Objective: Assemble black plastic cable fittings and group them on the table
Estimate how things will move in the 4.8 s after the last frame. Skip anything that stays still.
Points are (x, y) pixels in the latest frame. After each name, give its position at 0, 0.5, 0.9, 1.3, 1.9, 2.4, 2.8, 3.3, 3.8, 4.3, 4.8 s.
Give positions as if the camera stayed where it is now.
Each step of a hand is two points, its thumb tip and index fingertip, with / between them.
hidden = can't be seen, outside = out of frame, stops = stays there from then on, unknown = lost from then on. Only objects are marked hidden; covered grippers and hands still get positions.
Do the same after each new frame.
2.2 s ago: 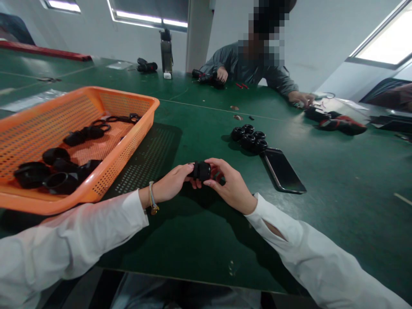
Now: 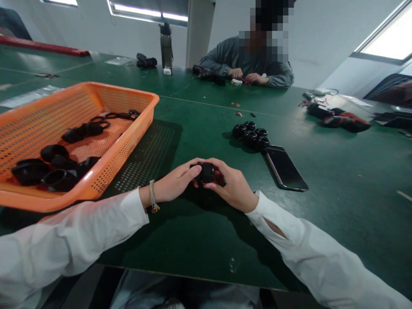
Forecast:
left hand: (205, 166)/(211, 168) (207, 172)/(217, 155) (207, 165)/(211, 169) (196, 152)/(199, 165) (195, 161)/(202, 173) (195, 158)/(200, 172) (195, 152)/(197, 171) (193, 162)/(197, 164) (194, 158)/(197, 166) (192, 157)/(200, 165) (193, 163)/(196, 164)
right hand: (203, 183)/(201, 163) (202, 183)/(202, 169) (207, 174)/(208, 159) (204, 180)/(203, 162) (198, 182)/(200, 169) (205, 180)/(201, 166) (206, 178)/(201, 163) (198, 183)/(200, 165) (203, 176)/(202, 165) (206, 178)/(199, 163) (199, 182)/(198, 164)

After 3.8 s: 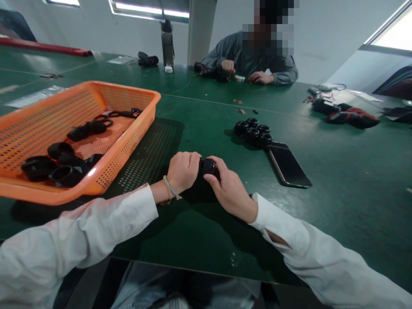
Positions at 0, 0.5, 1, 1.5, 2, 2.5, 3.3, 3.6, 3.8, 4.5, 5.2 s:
black plastic cable fitting: (207, 167) (205, 167) (204, 169) (205, 166) (207, 163) (206, 159) (207, 160) (207, 161) (208, 157) stops
left hand: (196, 155)/(199, 163) (194, 154)/(202, 162) (195, 160)/(198, 162) (195, 159)/(197, 161) (197, 152)/(199, 160) (196, 147)/(201, 159) (197, 149)/(197, 159) (201, 148)/(199, 158) (200, 145)/(201, 159) (209, 168)/(208, 162) (212, 166)/(209, 156)
right hand: (205, 173)/(204, 162) (207, 174)/(201, 160) (201, 179)/(199, 161) (205, 175)/(203, 159) (207, 164)/(203, 162) (208, 170)/(205, 150) (207, 156)/(204, 160) (209, 153)/(203, 164) (205, 159)/(204, 152) (209, 165)/(207, 155) (210, 165)/(207, 152)

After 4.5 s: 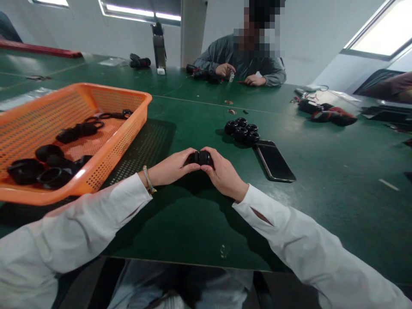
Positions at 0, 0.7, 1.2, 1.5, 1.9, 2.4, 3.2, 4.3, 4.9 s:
right hand: (200, 164)/(198, 154) (201, 163)/(198, 151) (200, 166)/(195, 151) (201, 164)/(198, 156) (202, 160)/(200, 157) (201, 165)/(198, 150) (203, 158)/(203, 167) (203, 164)/(199, 158) (204, 158)/(203, 169)

